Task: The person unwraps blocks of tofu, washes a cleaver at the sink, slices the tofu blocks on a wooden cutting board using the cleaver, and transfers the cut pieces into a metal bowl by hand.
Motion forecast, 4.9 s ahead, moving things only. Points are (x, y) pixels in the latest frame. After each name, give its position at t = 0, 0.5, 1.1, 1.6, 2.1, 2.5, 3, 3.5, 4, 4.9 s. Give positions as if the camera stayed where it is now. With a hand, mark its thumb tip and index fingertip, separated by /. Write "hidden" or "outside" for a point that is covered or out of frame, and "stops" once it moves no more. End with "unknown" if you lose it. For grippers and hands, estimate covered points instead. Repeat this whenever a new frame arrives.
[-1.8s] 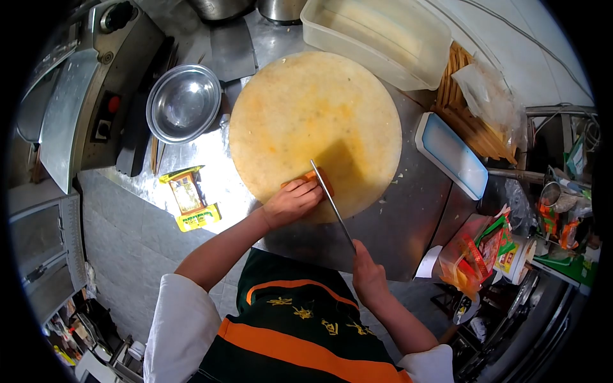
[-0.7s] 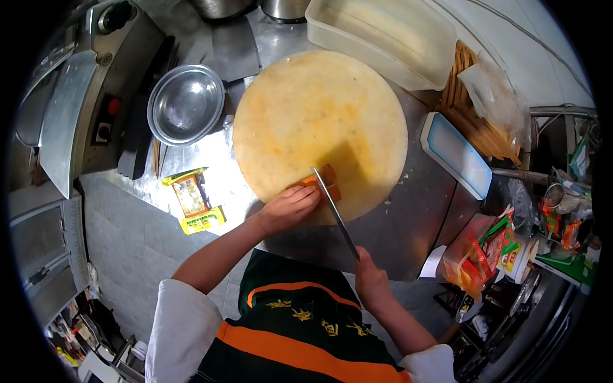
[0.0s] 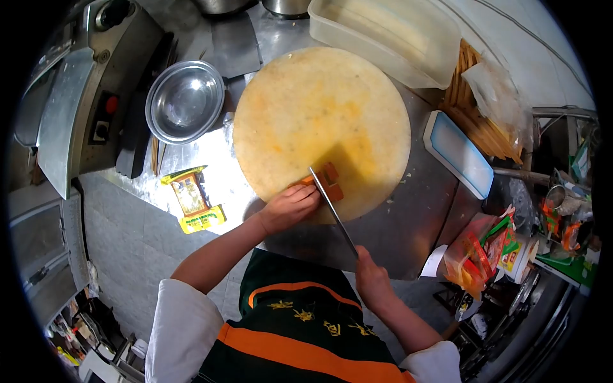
steel cleaver: (335, 214) (333, 216) (326, 223) (330, 223) (327, 224) stops
left hand: (307, 208)/(319, 197) (296, 218)/(303, 209) (290, 213)/(300, 204) (302, 211)/(310, 201) (295, 215)/(301, 206) (294, 213)/(299, 204) (292, 212)/(297, 203) (288, 211)/(293, 199) (290, 212)/(297, 200) (295, 211)/(304, 200)
right hand: (358, 264)/(358, 247) (355, 267)/(355, 251) (350, 271)/(350, 256) (352, 270)/(353, 256) (352, 272)/(352, 257) stops

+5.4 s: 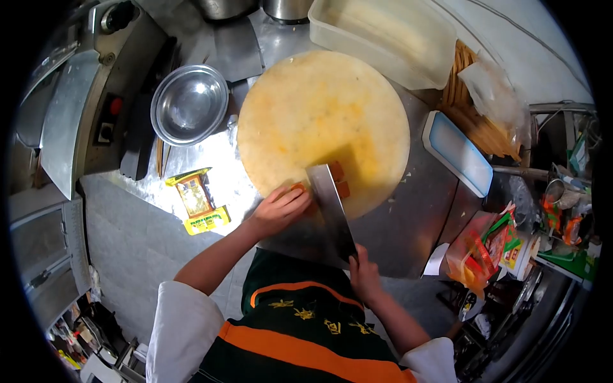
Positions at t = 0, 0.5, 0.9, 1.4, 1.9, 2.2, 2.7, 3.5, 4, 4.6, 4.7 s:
steel cleaver: (332, 214) (319, 219) (355, 191) (367, 192) (346, 201) (344, 202) (343, 182) (325, 182) (328, 167) (353, 219) (360, 220)
orange tofu block: (337, 180) (324, 186) (363, 158) stops
orange tofu block: (194, 197) (194, 197) (196, 194) (268, 177) (292, 174) (266, 196) (296, 168) (282, 169) stops
yellow plastic tofu wrapper: (197, 202) (197, 202) (199, 199) (269, 180) (293, 181) (261, 197) (295, 169) (275, 160) stops
left hand: (297, 212)/(307, 201) (190, 217)/(168, 216) (193, 217)/(192, 217) (238, 194)/(246, 187) (278, 198)/(279, 203) (246, 182)/(250, 180) (293, 141)/(291, 121) (297, 195)/(287, 162) stops
right hand: (349, 262)/(352, 246) (347, 257)/(345, 243) (371, 238)/(371, 221) (381, 242)/(386, 224) (370, 255)/(374, 233) (371, 256)/(373, 232) (371, 239)/(373, 213) (356, 227)/(354, 208) (360, 191)/(363, 171) (387, 248)/(393, 232) (393, 252)/(397, 236)

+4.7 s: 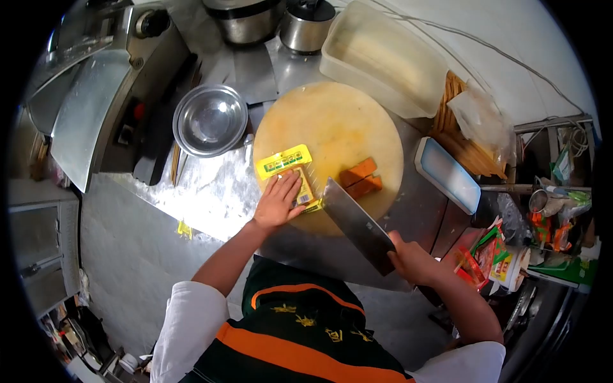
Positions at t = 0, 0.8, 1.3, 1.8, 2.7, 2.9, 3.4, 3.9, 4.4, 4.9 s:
steel cleaver: (362, 228) (376, 131) stops
orange tofu block: (296, 188) (288, 208) (244, 211) (211, 302) (164, 347) (158, 353) (158, 357) (151, 339) (144, 319) (162, 280)
yellow plastic tofu wrapper: (289, 180) (286, 200) (233, 201) (198, 293) (154, 330) (148, 340) (151, 348) (146, 332) (142, 310) (154, 278)
left hand: (303, 207)/(299, 177) (272, 190)/(271, 187) (249, 218)/(213, 202) (212, 303)/(204, 303) (159, 353)/(159, 349) (152, 362)/(154, 357) (158, 362)/(158, 356) (141, 338)/(144, 333) (125, 311)/(129, 306) (157, 281)/(163, 280)
right hand: (390, 255)/(394, 242) (347, 180)/(342, 168) (258, 221)/(257, 218) (216, 300)/(219, 298) (158, 333)/(162, 331) (148, 348)/(150, 346) (150, 356)/(150, 357) (145, 340)/(146, 335) (134, 307)/(139, 306) (154, 277)/(157, 274)

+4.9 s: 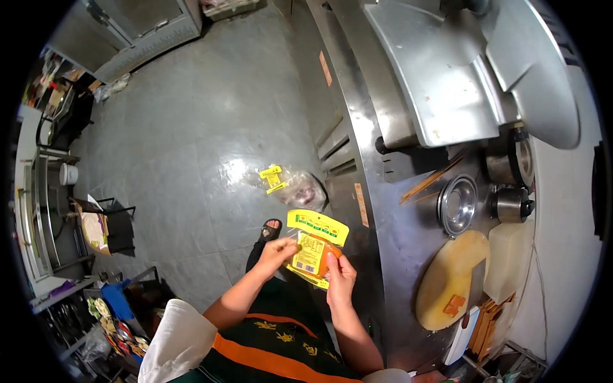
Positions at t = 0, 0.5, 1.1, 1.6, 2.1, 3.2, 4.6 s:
orange tofu block: (314, 256) (287, 207) (283, 198) (297, 195) hidden (399, 273) (444, 298)
yellow plastic tofu wrapper: (312, 248) (282, 196) (278, 188) (265, 192) (268, 160) (378, 226) hidden
left hand: (292, 243)/(296, 246) (264, 198)/(267, 205) (277, 187)/(278, 186) (259, 189)/(260, 189) (265, 170)/(265, 164) (382, 266)/(385, 256) (434, 305)/(442, 304)
right hand: (327, 254)/(323, 250) (301, 209)/(297, 206) (289, 197)/(289, 195) (303, 199)/(302, 198) (324, 193)/(320, 190) (410, 287)/(408, 282) (472, 318)/(478, 314)

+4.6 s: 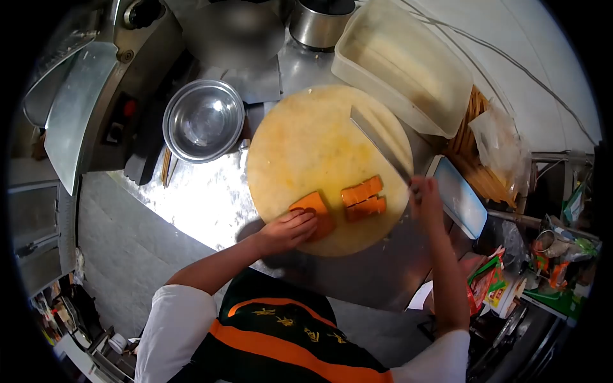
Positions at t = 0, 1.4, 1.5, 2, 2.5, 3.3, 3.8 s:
steel cleaver: (382, 148) (315, 217) (315, 217) (354, 226) (359, 223) (342, 221) (340, 224)
left hand: (301, 235)/(315, 225) (295, 234)/(303, 229) (295, 233)/(304, 228) (303, 228)/(322, 217) (324, 231)/(310, 202) (311, 235)/(323, 226) (312, 234)/(325, 226)
right hand: (409, 197)/(412, 185) (344, 270)/(343, 258) (343, 268)/(341, 255) (357, 276)/(363, 268) (357, 269)/(361, 258) (347, 275)/(350, 259) (343, 272)/(347, 261)

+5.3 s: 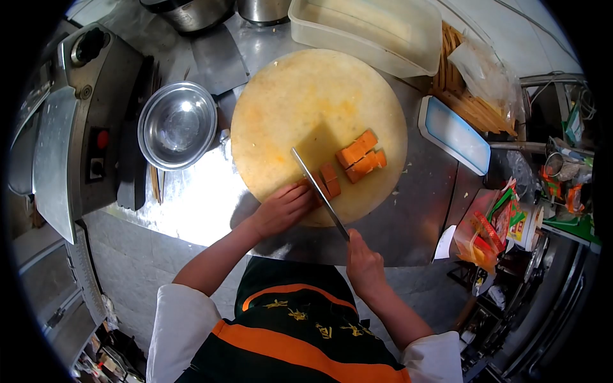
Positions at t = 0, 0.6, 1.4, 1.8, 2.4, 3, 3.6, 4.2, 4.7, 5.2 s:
steel cleaver: (322, 195) (323, 194) (311, 202) (311, 195) (408, 168) (398, 160) (333, 147) (315, 133) (364, 184) (246, 152)
orange tofu block: (361, 156) (361, 156) (361, 156) (361, 156) (361, 156) (361, 154) (311, 118) (178, 122) stops
orange tofu block: (321, 185) (320, 185) (319, 187) (321, 187) (317, 184) (316, 177) (304, 184) (288, 193) (330, 185) (206, 134)
left hand: (300, 212)/(313, 201) (293, 215)/(304, 206) (292, 217)/(303, 208) (293, 216)/(305, 206) (302, 206)/(302, 178) (358, 197)/(358, 162) (338, 147)/(328, 118) (167, 153)/(154, 141) (340, 199)/(330, 169) (241, 138)/(222, 121)
right hand: (350, 245)/(352, 234) (349, 245)/(350, 230) (344, 253)/(340, 237) (338, 248)/(336, 230) (413, 205)/(415, 196) (413, 191)/(412, 182) (361, 191)/(360, 180) (346, 181)/(345, 168) (375, 221)/(376, 213) (271, 190)/(274, 180)

